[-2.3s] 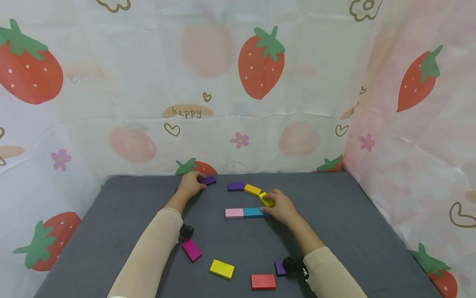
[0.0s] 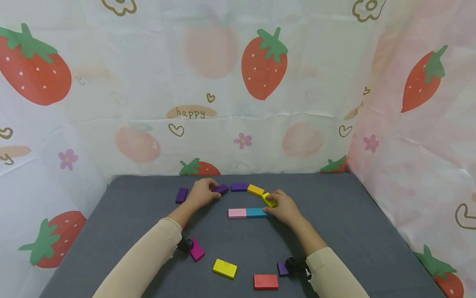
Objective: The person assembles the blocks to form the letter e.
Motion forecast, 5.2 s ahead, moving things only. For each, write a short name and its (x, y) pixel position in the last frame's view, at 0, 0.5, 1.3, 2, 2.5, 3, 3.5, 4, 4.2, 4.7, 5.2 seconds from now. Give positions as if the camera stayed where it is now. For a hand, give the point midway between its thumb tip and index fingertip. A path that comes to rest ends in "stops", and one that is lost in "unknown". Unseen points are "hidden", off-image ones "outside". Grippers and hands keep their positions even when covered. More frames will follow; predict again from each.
left hand: (218, 187) (220, 191) (221, 192) (221, 192) (221, 192) (221, 192) (221, 192) (220, 191) (218, 188) (211, 185) (195, 184)

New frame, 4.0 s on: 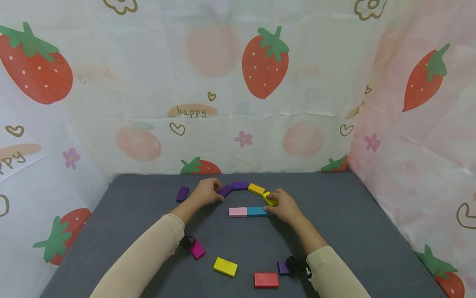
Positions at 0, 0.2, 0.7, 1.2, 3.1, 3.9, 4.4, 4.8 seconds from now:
purple rectangular block: (182, 194) (182, 194) (182, 194) (182, 194) (182, 195) (187, 192) (194, 196) (200, 198)
left hand: (221, 190) (219, 187) (212, 185) (196, 183) (185, 190) (190, 188) (196, 191) (202, 193)

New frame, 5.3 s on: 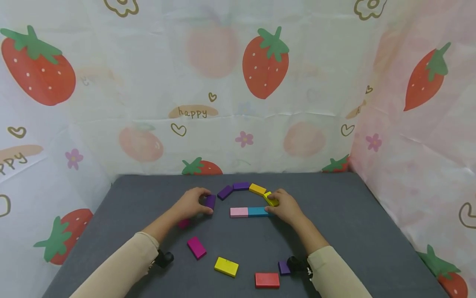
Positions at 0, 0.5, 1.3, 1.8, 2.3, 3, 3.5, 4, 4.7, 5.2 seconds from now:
left hand: (211, 198) (216, 200) (218, 201) (219, 202) (219, 202) (218, 202) (218, 202) (217, 200) (204, 198) (191, 206)

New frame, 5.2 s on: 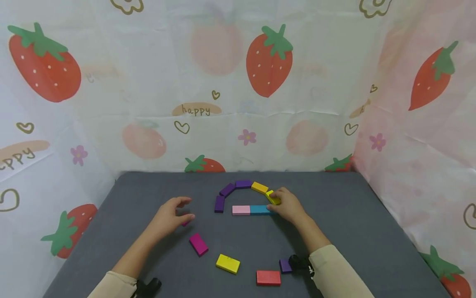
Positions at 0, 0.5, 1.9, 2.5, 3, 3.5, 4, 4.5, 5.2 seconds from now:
small magenta square block: (185, 223) (185, 223) (185, 221) (182, 223) (184, 219) (193, 210) (206, 204) (219, 201) (227, 207)
left hand: (193, 203) (185, 212) (186, 215) (187, 216) (188, 213) (197, 204) (209, 200) (220, 197) (227, 202)

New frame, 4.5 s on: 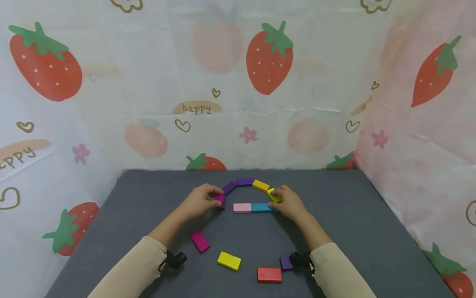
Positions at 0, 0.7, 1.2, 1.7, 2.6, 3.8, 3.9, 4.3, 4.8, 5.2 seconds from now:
small magenta square block: (219, 199) (227, 205) stops
left hand: (221, 195) (228, 200) (230, 201) (230, 203) (230, 204) (216, 197) (214, 198) (206, 205) (200, 214) (200, 221)

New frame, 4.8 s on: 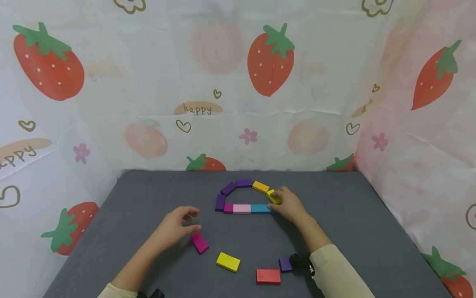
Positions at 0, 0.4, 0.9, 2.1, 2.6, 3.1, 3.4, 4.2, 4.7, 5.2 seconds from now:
magenta rectangular block: (199, 243) (199, 243) (199, 243) (199, 242) (199, 241) (202, 234) (206, 230) (214, 225) (217, 223) (219, 222)
left hand: (200, 214) (200, 222) (199, 228) (199, 237) (200, 236) (203, 229) (206, 225) (214, 219) (216, 217) (218, 217)

